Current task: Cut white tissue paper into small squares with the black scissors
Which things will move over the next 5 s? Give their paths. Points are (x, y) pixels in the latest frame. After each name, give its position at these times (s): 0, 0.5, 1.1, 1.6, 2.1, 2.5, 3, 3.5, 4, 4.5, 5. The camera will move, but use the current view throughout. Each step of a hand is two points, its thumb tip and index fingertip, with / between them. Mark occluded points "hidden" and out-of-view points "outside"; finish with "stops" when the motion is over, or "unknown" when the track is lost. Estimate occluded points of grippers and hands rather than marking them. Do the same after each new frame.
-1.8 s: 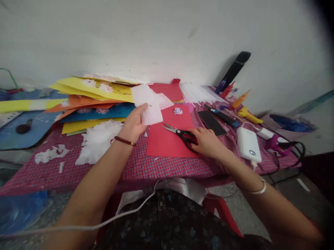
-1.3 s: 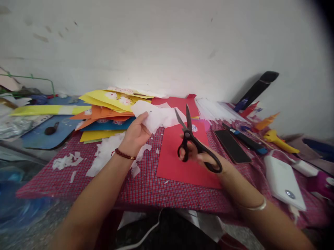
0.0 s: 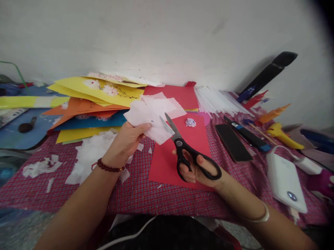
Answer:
black scissors: (184, 148) (181, 149) (180, 153) (180, 154) (183, 150) (187, 150) (189, 149) (190, 149) (192, 145) (191, 142) (187, 139)
white tissue paper sheet: (149, 122) (148, 120) (139, 118) (144, 122) (158, 133) (162, 136) (165, 132) (168, 138) (171, 138) (162, 135) (147, 118)
left hand: (152, 124)/(147, 115) (144, 117)/(142, 117) (135, 114)/(137, 108) (143, 120)/(143, 117) (161, 133)/(159, 129) (164, 135)/(162, 131) (160, 129)/(155, 129) (166, 134)/(163, 131) (167, 136)/(166, 132) (162, 132)/(161, 127) (151, 129)/(155, 128)
right hand: (197, 157)/(176, 155) (197, 157)/(171, 155) (198, 162)/(175, 165) (197, 163)/(175, 166) (197, 158)/(176, 160) (199, 157)/(180, 158) (197, 153)/(182, 153) (199, 153)/(180, 152) (201, 149)/(183, 149) (201, 150)/(181, 146) (193, 151)/(190, 136)

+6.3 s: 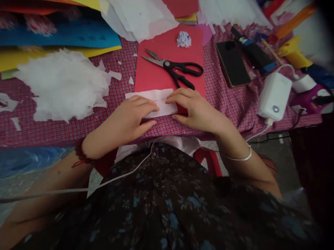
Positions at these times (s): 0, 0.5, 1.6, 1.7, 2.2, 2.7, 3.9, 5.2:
white tissue paper sheet: (154, 103) (151, 105) (148, 106) (148, 106) (144, 102) (156, 55) (137, 32) (127, 25)
left hand: (156, 121)/(159, 113) (138, 117)/(140, 112) (128, 115)/(134, 115) (131, 116)/(137, 114) (132, 103)/(130, 110) (132, 66)/(130, 72) (112, 32)/(110, 16) (110, 21)/outside
right hand: (175, 115)/(164, 107) (165, 117)/(164, 109) (161, 116)/(161, 108) (160, 116)/(160, 108) (149, 111)/(150, 103) (150, 40)/(160, 50) (164, 30)/(164, 33) (173, 12)/(166, 40)

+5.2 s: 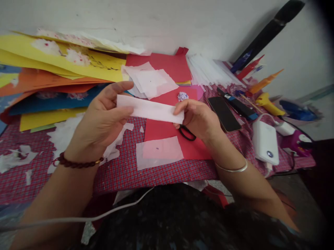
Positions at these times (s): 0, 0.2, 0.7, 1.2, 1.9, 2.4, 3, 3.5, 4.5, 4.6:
black scissors: (184, 131) (184, 131) (184, 131) (184, 131) (184, 131) (184, 131) (177, 119) (165, 115) (169, 126) (170, 124)
white tissue paper sheet: (150, 110) (146, 109) (149, 126) (145, 126) (144, 128) (154, 120) (120, 89) (78, 73) (105, 91) (103, 89)
left hand: (140, 110)/(133, 86) (137, 105)/(129, 85) (149, 118)/(150, 101) (143, 109)/(138, 94) (146, 112)/(141, 97) (158, 113)/(157, 115) (122, 96)/(118, 94) (91, 82)/(73, 86) (98, 87)/(86, 84) (98, 87)/(85, 84)
right hand: (183, 105)/(176, 114) (173, 114)/(176, 113) (153, 138)/(155, 133) (149, 135)/(148, 138) (147, 139)/(146, 142) (149, 126)/(153, 126) (184, 129)/(180, 119) (171, 130)/(160, 111) (184, 141)/(161, 124) (184, 139)/(162, 123)

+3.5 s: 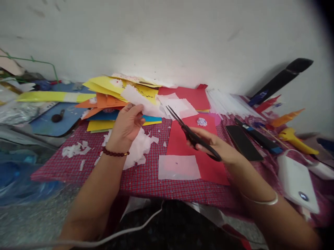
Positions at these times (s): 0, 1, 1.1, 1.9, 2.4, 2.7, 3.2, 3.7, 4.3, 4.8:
black scissors: (191, 135) (194, 143) (194, 142) (188, 145) (191, 146) (191, 145) (191, 141) stops
white tissue paper sheet: (141, 101) (150, 112) (149, 111) (145, 110) (147, 109) (152, 110) (156, 112) (155, 112) (151, 107) (151, 107)
left hand: (145, 106)/(137, 108) (146, 109)/(141, 108) (146, 109)/(141, 107) (143, 106)/(138, 104) (146, 103)/(141, 101) (151, 108)/(147, 105) (156, 110)/(151, 105) stops
right hand: (195, 147)/(186, 131) (205, 157)/(186, 141) (206, 156)/(187, 141) (200, 157)/(182, 146) (206, 156)/(184, 146) (207, 158)/(185, 148) (205, 152)/(187, 148) (202, 156)/(182, 150) (205, 154)/(182, 147) (204, 153)/(181, 148)

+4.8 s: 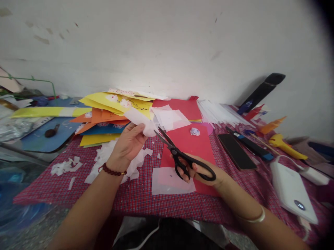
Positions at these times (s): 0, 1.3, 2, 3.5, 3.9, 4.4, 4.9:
black scissors: (180, 154) (179, 152) (180, 152) (181, 153) (183, 150) (183, 149) (194, 145)
white tissue paper sheet: (142, 122) (155, 131) (151, 130) (158, 134) (165, 137) (163, 138) (154, 133)
left hand: (146, 124)/(142, 121) (157, 130)/(153, 128) (153, 127)/(149, 128) (163, 136)/(160, 135) (170, 143)/(169, 143) (167, 141)/(166, 135) (155, 132)/(151, 129)
right hand: (194, 165)/(173, 160) (191, 164)/(175, 161) (194, 163)/(173, 157) (196, 164)/(174, 161) (197, 158)/(176, 157) (198, 159)/(179, 159) (200, 159)/(187, 148)

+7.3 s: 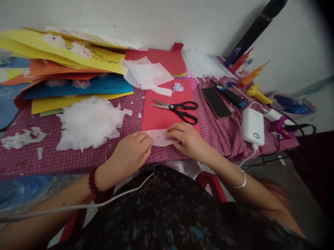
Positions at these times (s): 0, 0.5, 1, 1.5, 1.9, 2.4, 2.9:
white tissue paper sheet: (159, 138) (158, 136) (158, 135) (158, 137) (157, 136) (163, 130) (120, 76)
left hand: (148, 145)/(149, 148) (144, 139)/(140, 147) (144, 132)/(136, 139) (143, 132)/(142, 126) (141, 131)/(143, 127) (159, 137)/(161, 129) (125, 71)/(129, 75)
right hand: (171, 140)/(165, 139) (173, 133)/(174, 139) (173, 131)/(179, 138) (176, 133)/(175, 128) (175, 131)/(176, 133) (177, 128)/(174, 128) (188, 118)/(177, 107)

